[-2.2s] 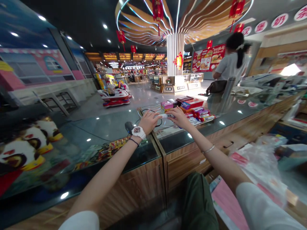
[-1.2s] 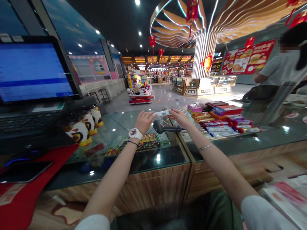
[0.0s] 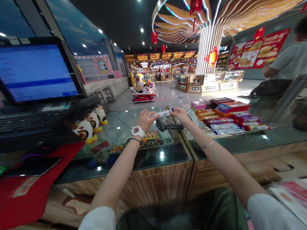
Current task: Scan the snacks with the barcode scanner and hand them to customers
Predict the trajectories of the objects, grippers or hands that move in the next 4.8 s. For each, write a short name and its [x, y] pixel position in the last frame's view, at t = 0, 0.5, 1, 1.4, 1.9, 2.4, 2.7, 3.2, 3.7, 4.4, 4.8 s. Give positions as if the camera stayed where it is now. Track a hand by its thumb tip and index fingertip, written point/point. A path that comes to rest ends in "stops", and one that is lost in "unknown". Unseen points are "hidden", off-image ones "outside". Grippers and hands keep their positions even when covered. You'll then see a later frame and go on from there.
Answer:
dark gray barcode scanner: [166, 126] [166, 126] [165, 125] [164, 125] [168, 115] [168, 117] [167, 116] [167, 118] [171, 122] [173, 125] [174, 126]
white and blue snack stick packet: [163, 114] [157, 112] [157, 114] [155, 112] [151, 111] [150, 113] [150, 113] [151, 113] [154, 111] stops
left hand: [154, 118]/[159, 116] [149, 116]/[153, 114] [149, 117]/[153, 114] [148, 117]/[151, 114] [146, 116]/[149, 113] [144, 118]/[147, 115] [144, 118]/[147, 115] [145, 118]/[148, 115] [148, 118]/[151, 114] [149, 118]/[152, 115] [154, 120]/[154, 115]
right hand: [168, 112]/[170, 112] [169, 126]/[166, 116] [168, 133]/[164, 121] [169, 130]/[164, 122] [169, 121]/[169, 115] [169, 122]/[170, 117] [169, 122]/[170, 117] [169, 123]/[169, 116] [176, 126]/[170, 120] unknown

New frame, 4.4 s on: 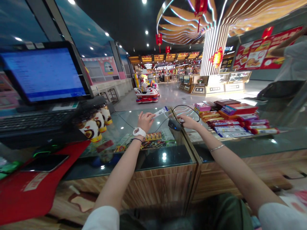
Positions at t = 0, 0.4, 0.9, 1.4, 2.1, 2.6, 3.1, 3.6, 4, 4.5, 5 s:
white and blue snack stick packet: [159, 112] [160, 111] [138, 120] [125, 128] [120, 137] [116, 133] [112, 132] [112, 131] [111, 132] [112, 126] [112, 126]
left hand: [153, 119]/[156, 116] [158, 121]/[157, 116] [137, 128]/[133, 131] [125, 136]/[121, 136] [118, 151]/[119, 145] [115, 143]/[115, 138] [114, 142]/[112, 137] [115, 142]/[115, 137] [115, 142]/[114, 135] [132, 142]/[131, 133] [169, 140]/[168, 130]

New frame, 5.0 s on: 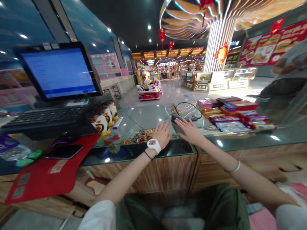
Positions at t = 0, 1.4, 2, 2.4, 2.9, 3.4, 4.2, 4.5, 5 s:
white and blue snack stick packet: hidden [227, 123] [225, 119] [204, 113] [178, 106] [171, 109] [170, 111] [169, 110] [165, 110]
left hand: [171, 133]/[171, 125] [222, 125]/[222, 123] [215, 118]/[217, 117] [196, 114]/[198, 113] [170, 111]/[172, 107] [161, 112]/[166, 107] [167, 113]/[168, 111] [165, 113]/[166, 110] [163, 112]/[164, 111]
right hand: [179, 133]/[174, 121] [232, 126]/[232, 116] [229, 125]/[228, 115] [213, 116]/[208, 111] [184, 106]/[180, 102] [176, 110]/[173, 106] [173, 112]/[170, 108] [174, 112]/[171, 108] [174, 113]/[172, 105]

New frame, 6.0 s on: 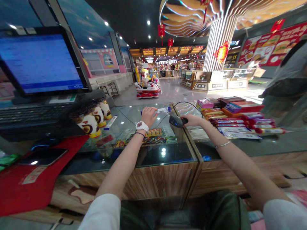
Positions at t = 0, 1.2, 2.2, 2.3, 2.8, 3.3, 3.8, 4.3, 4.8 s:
dark gray barcode scanner: [179, 121] [175, 115] [175, 118] [176, 121] [183, 120] [184, 122] stops
white and blue snack stick packet: [159, 111] [153, 110] [154, 109] [154, 109] [156, 110] [155, 108] [136, 115] [119, 121] [116, 123]
left hand: [157, 114]/[158, 111] [151, 113]/[152, 110] [152, 113]/[152, 110] [152, 113]/[152, 110] [154, 113]/[154, 110] [152, 112]/[152, 109] [134, 122]/[133, 117] [118, 131]/[122, 125] [117, 130]/[120, 126]
right hand: [184, 126]/[179, 121] [173, 121]/[177, 117] [181, 123]/[176, 116] [183, 124]/[176, 118] [187, 123]/[180, 119] [179, 115]/[170, 108] [142, 126]/[134, 116] [128, 129]/[121, 121] [125, 130]/[120, 124]

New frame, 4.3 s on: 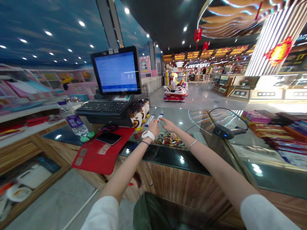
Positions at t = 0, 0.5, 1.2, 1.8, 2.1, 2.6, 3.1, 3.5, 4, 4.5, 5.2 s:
white and blue snack stick packet: [158, 118] [154, 120] [154, 122] [153, 121] [153, 120] [153, 118] stops
left hand: [156, 127]/[160, 122] [154, 125]/[156, 123] [150, 130]/[152, 126] [149, 130]/[151, 127] [149, 130]/[150, 126] [153, 129]/[153, 122] [173, 136]/[172, 125] [199, 146]/[199, 132] [249, 161]/[255, 146] [302, 168]/[306, 155] [305, 160]/[301, 157]
right hand: [164, 127]/[158, 118] [160, 127]/[156, 121] [154, 132]/[150, 128] [154, 129]/[151, 126] [154, 129]/[150, 126] [160, 130]/[157, 123] [178, 134]/[174, 124] [207, 146]/[202, 132] [266, 155]/[261, 138] outside outside

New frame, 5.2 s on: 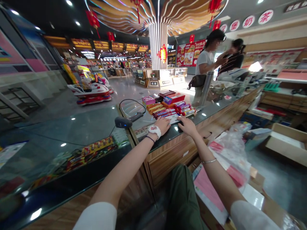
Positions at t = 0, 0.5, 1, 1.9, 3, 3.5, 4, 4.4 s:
white and blue snack stick packet: [173, 119] [174, 121] [159, 116] [104, 116] [102, 120] [101, 117] [99, 120] [98, 120]
left hand: [171, 125]/[170, 123] [168, 125]/[169, 124] [154, 120]/[156, 120] [97, 122]/[105, 117] [101, 125]/[106, 121] [98, 125]/[102, 121] [96, 126]/[100, 123] [95, 127]/[99, 123]
right hand: [179, 123]/[177, 119] [177, 124]/[174, 120] [163, 118]/[162, 118] [112, 114]/[109, 112] [113, 120]/[106, 115] [112, 117]/[107, 110] [139, 124]/[127, 121] [135, 128]/[127, 125]

